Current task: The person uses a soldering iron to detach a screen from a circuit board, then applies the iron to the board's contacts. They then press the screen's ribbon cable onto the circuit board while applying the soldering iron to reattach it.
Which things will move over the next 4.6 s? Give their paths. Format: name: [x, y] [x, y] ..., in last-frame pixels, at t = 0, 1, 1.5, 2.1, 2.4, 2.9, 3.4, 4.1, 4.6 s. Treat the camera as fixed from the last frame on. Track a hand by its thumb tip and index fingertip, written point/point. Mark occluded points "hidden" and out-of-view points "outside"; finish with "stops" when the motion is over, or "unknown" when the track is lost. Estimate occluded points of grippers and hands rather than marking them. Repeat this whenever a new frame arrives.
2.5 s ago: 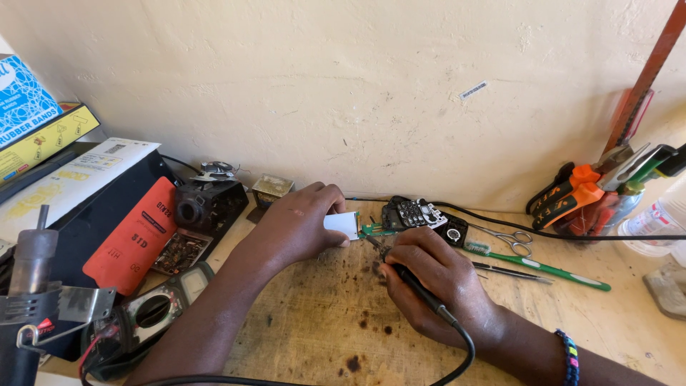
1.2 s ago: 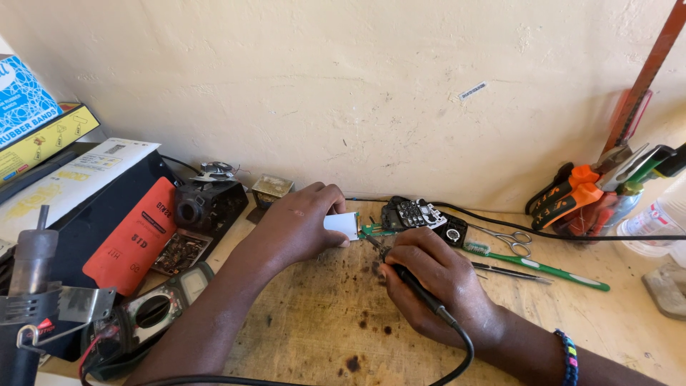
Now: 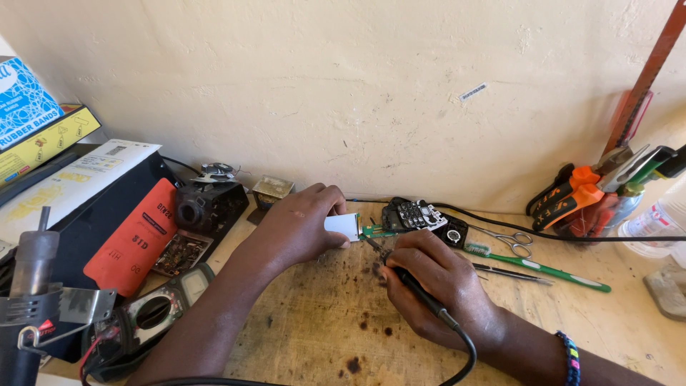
black corded soldering iron: [409, 282] [409, 281] [409, 281] [419, 271] [427, 261] [434, 248] [441, 248] [441, 248] [442, 239]
small phone screen with ribbon cable: [341, 226] [340, 226] [341, 226] [342, 227] [341, 231] [337, 205] [360, 208] [361, 212] [360, 216]
left hand: [346, 245]/[339, 218] [346, 245]/[340, 218] [345, 245]/[339, 218] [349, 248]/[337, 223] [352, 246]/[339, 234] [345, 210]/[337, 207] [351, 211]/[344, 218] [347, 204]/[342, 226] [355, 222]/[345, 222]
right hand: [384, 269]/[387, 262] [384, 269]/[387, 261] [384, 267]/[387, 262] [397, 257]/[399, 255] [405, 247]/[407, 244] [411, 235]/[416, 229] [419, 235]/[421, 229] [419, 236]/[422, 229] [420, 234]/[426, 220]

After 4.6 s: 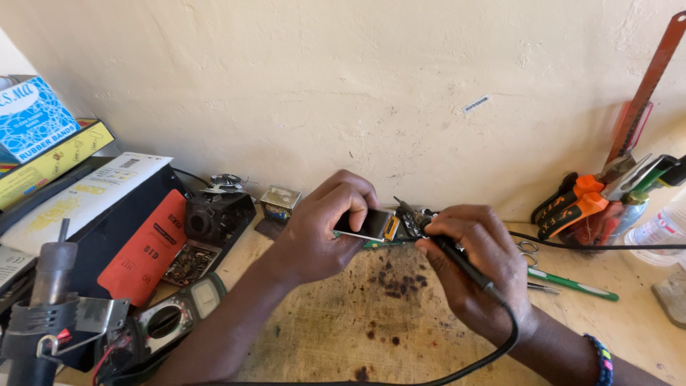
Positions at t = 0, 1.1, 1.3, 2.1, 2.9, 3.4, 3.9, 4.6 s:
black corded soldering iron: [446, 247] [467, 263] [472, 260] [476, 257] [452, 272] [447, 280] stops
small phone screen with ribbon cable: [364, 223] [361, 275] [362, 273] [355, 274] stops
left hand: [360, 230]/[350, 230] [358, 263]/[365, 267] [355, 264]/[369, 257] [351, 258]/[363, 264] [362, 273]/[363, 261] stops
right hand: [424, 242]/[430, 227] [435, 253]/[454, 260] [440, 246]/[461, 253] [440, 246]/[461, 255] [419, 267]/[438, 274] [414, 277]/[431, 277] [414, 280]/[431, 285] [415, 284]/[428, 282]

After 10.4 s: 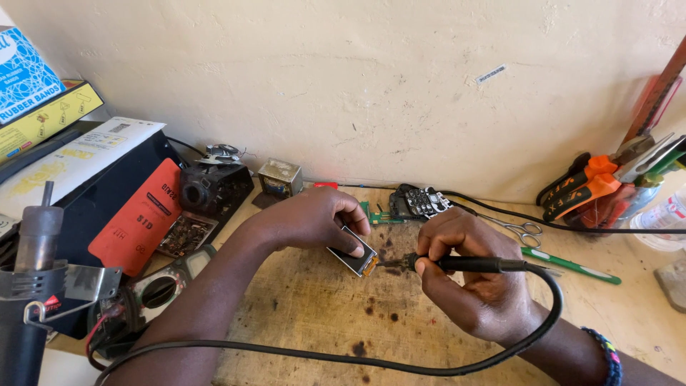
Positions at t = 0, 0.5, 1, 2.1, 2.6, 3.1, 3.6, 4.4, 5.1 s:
black corded soldering iron: [453, 263] [453, 262] [457, 262] [456, 261] [459, 260] [460, 219] [360, 173] [327, 176] [441, 163]
left hand: [361, 255]/[363, 239] [361, 254]/[363, 240] [361, 255]/[363, 241] [361, 255]/[363, 241] [361, 254]/[362, 241] [359, 239]/[366, 242] [292, 114]/[293, 133] [283, 111]/[288, 129] [330, 165]/[336, 183]
right hand: [420, 257]/[437, 262] [420, 257]/[437, 261] [422, 256]/[439, 260] [421, 255]/[438, 260] [426, 254]/[445, 260] [435, 220]/[450, 203] [337, 180]/[342, 169] [308, 190]/[309, 181] [414, 172]/[425, 157]

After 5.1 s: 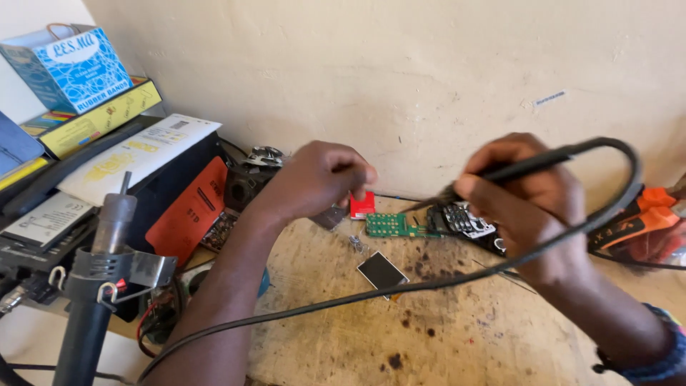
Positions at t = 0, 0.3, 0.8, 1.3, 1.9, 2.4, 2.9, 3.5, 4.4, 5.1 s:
black corded soldering iron: [489, 178] [521, 278] [518, 301] [527, 287] [507, 305] [499, 309] [496, 292] [487, 293] [480, 296] [481, 296]
small phone screen with ribbon cable: [382, 273] [389, 278] [386, 274] [387, 250] [375, 269] [369, 268] [370, 263] [364, 270] stops
left hand: [372, 171]/[375, 189] [388, 296]/[415, 268] [376, 297]/[393, 266] [410, 253]/[411, 252] [393, 279]/[399, 274] [382, 285]/[392, 274] [395, 263]/[387, 267] stops
right hand: [460, 185]/[472, 172] [492, 273]/[504, 268] [478, 291]/[491, 290] [495, 268]/[508, 269] [475, 295]/[488, 288] [465, 297]/[476, 294] [461, 284]/[475, 281] [452, 287]/[466, 284] [447, 290]/[458, 292] [450, 291]/[459, 289]

